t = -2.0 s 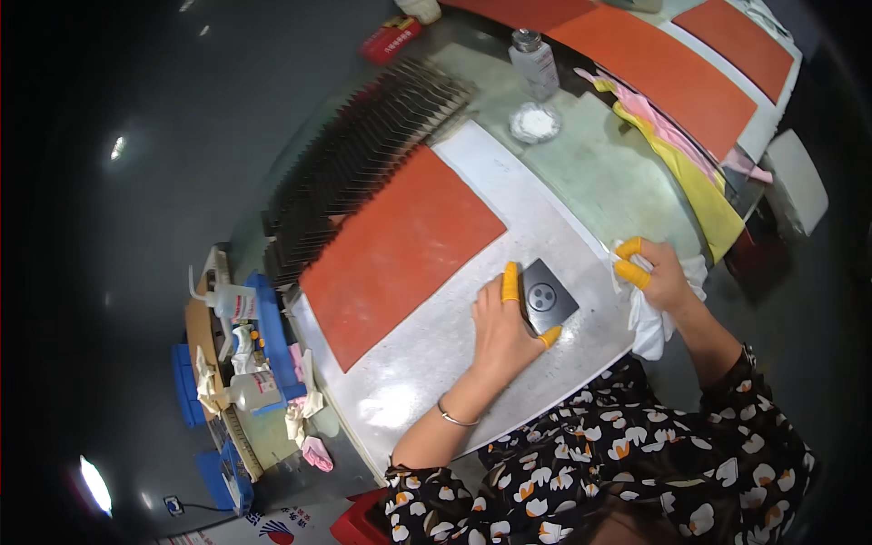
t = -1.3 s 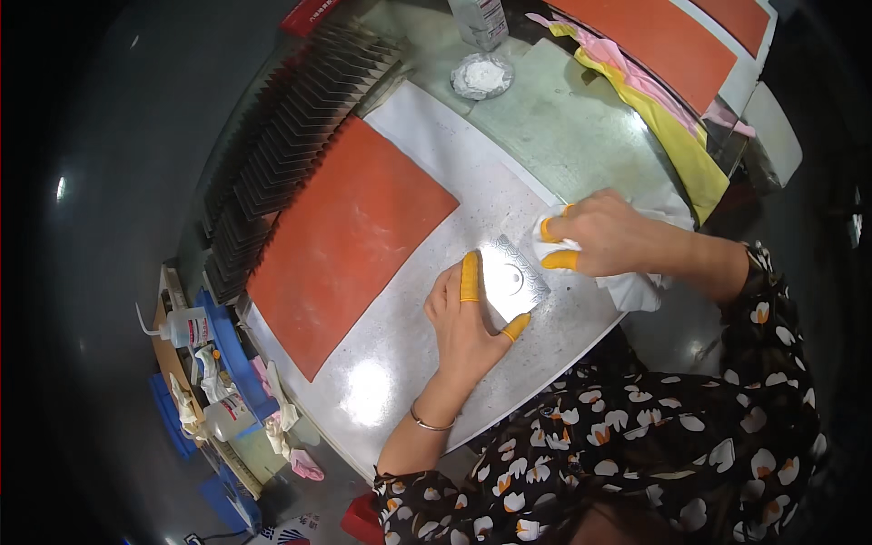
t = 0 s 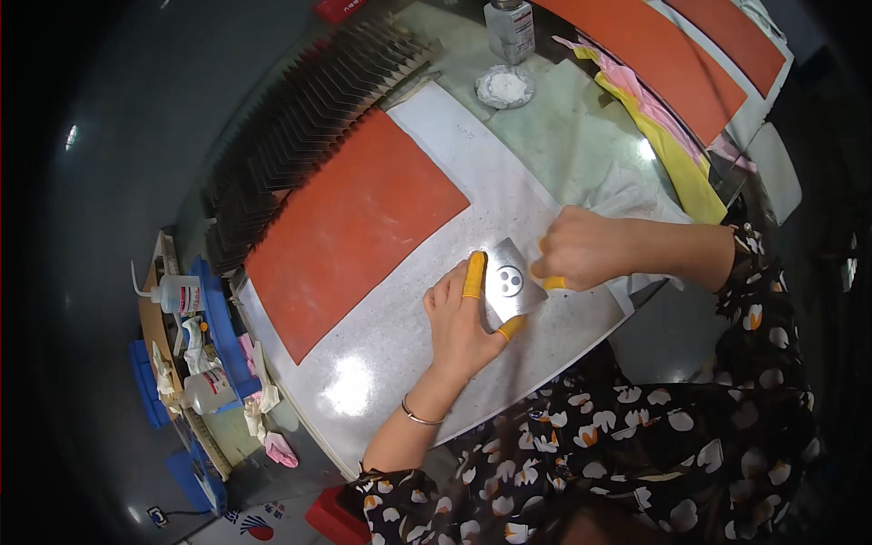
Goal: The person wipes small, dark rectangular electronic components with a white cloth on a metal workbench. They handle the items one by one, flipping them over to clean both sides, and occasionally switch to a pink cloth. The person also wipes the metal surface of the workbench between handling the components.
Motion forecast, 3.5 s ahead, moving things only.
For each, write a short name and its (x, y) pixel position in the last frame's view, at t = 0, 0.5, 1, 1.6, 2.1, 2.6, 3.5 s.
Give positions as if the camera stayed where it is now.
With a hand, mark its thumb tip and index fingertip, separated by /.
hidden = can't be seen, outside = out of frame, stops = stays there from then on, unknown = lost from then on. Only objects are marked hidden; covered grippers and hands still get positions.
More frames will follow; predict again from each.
white cloth: (632, 218) (620, 212) (629, 243) (611, 212) (606, 204) (605, 277) (635, 310)
left hand: (516, 320)/(481, 258) (507, 322)/(478, 258) (508, 320)/(477, 255) (495, 324)/(477, 255) (496, 324)/(478, 255) (498, 322)/(472, 251) (509, 324)/(475, 252)
right hand: (556, 278)/(553, 269) (532, 266)/(532, 253) (542, 296)/(546, 284) (522, 263)/(523, 252) (524, 265)/(528, 255) (502, 257)/(510, 238) (586, 274)/(598, 263)

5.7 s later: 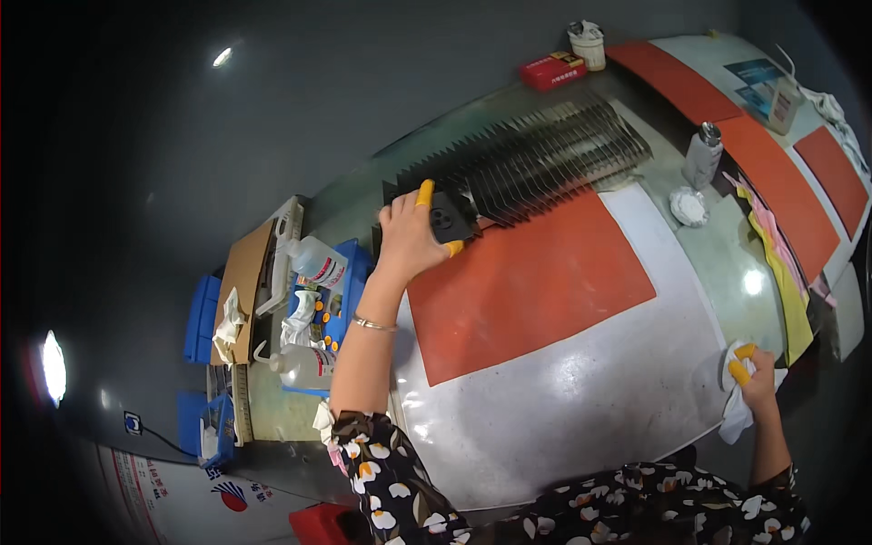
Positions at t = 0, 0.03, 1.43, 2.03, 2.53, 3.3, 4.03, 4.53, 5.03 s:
white cloth: (737, 402) (737, 401) (813, 245) (827, 241) stops
small cream cloth: (324, 420) (324, 420) (324, 420) (350, 405) (362, 441) (639, 383) (744, 137) (717, 137) (676, 377)
dark rectangular plate: hidden hidden hidden hidden hidden hidden hidden (456, 217) (610, 351)
left hand: (458, 248)/(431, 188) (459, 240)/(435, 181) (397, 426)/(372, 416) (339, 427)/(319, 426) (345, 441)/(350, 436) (615, 374)/(618, 359) (445, 197)/(426, 200) (408, 225)/(408, 216) (576, 340)/(567, 348)
right hand: (731, 364)/(736, 363) (731, 364)/(735, 364) (797, 193)/(798, 190) (676, 340)/(675, 332) (471, 456)/(447, 417) (661, 328)/(638, 323) (764, 163)/(742, 138) (735, 157)/(723, 144) (628, 337)/(622, 336)

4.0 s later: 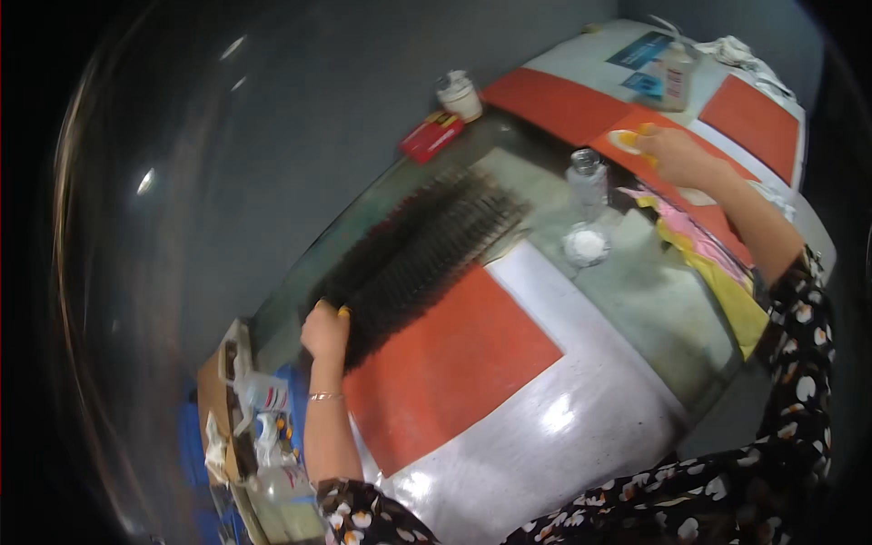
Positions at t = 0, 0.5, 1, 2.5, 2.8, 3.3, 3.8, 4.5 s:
small cream cloth: (629, 142) (597, 156) (586, 487) (529, 521) (497, 534) (457, 542) (547, 462) (560, 450)
dark rectangular plate: hidden (339, 348) (510, 438) (483, 524) (440, 488) (444, 485) (391, 444) (394, 445)
left hand: (345, 308)/(331, 315) (313, 353)/(313, 343) (485, 424)/(478, 433) (490, 506)/(514, 487) (401, 457)/(440, 439) (412, 453)/(440, 442) (372, 412)/(357, 414) (341, 316)/(327, 319)
right hand: (659, 162)/(628, 143) (623, 169)/(607, 159) (531, 414)/(530, 408) (580, 461)/(542, 469) (542, 470)/(511, 468) (510, 474)/(484, 467) (561, 409)/(538, 398) (558, 417)/(538, 405)

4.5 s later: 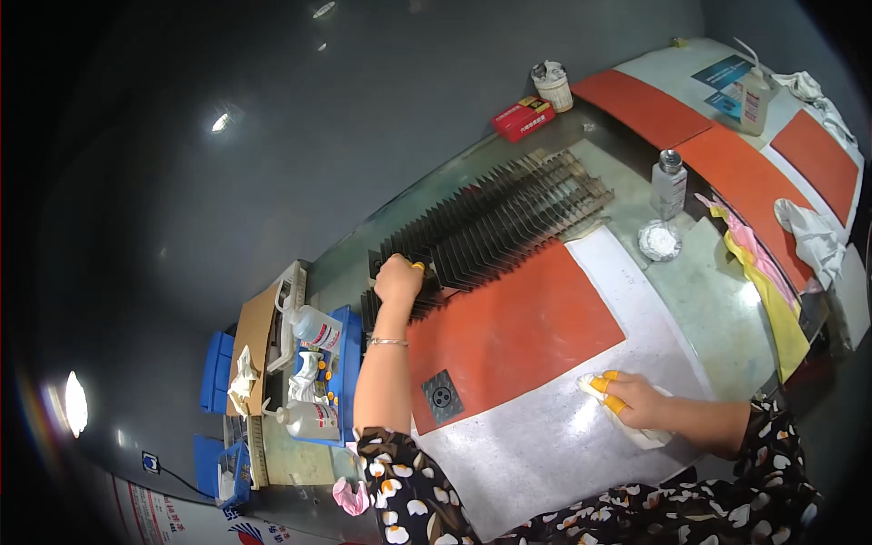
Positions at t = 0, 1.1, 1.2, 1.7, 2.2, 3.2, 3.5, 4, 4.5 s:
small cream cloth: (620, 411) (595, 449) (584, 465) (573, 468) (590, 448) (604, 436) (621, 423) (641, 427) (740, 224)
dark rectangular plate: hidden (543, 497) (546, 499) (549, 494) (497, 457) (487, 366) stops
left hand: (419, 265)/(404, 266) (550, 506)/(574, 469) (554, 504)/(574, 470) (566, 500)/(575, 489) (461, 422)/(508, 404) (476, 348)/(478, 354) (439, 327)/(427, 327) (419, 266)/(401, 263) (412, 265)/(395, 265)
right hand: (606, 401)/(590, 385) (623, 455)/(592, 454) (615, 467)/(588, 473) (608, 470)/(578, 478) (601, 452)/(573, 449) (605, 429)/(580, 421) (615, 404)/(599, 393) (614, 407)/(603, 398) (731, 194)/(717, 182)

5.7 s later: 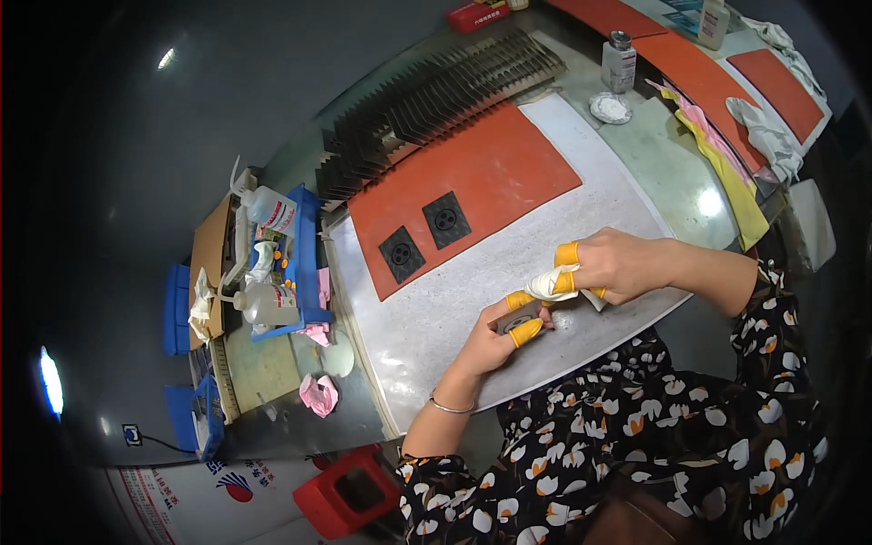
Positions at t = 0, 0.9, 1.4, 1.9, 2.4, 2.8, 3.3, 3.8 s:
small cream cloth: (552, 285) (571, 248) (490, 304) (570, 216) (579, 237) (573, 240) (580, 264) (587, 316)
dark rectangular plate: (520, 320) (458, 287) (467, 267) (478, 230) (492, 201) stops
dark rectangular plate: hidden hidden hidden hidden hidden hidden (461, 212) (518, 281)
left hand: (539, 329)/(545, 305) (420, 267)/(459, 247) (425, 258)/(465, 241) (441, 204)/(478, 200) (452, 173)/(425, 165) (374, 148)/(353, 150) (452, 201)/(447, 207) (500, 279)/(504, 260)
right hand: (589, 287)/(555, 285) (596, 262)/(567, 249) (516, 309)/(495, 301) (578, 235)/(571, 224) (581, 239)/(570, 226) (578, 255)/(568, 241) (549, 238)/(540, 243) (546, 286)/(540, 292)

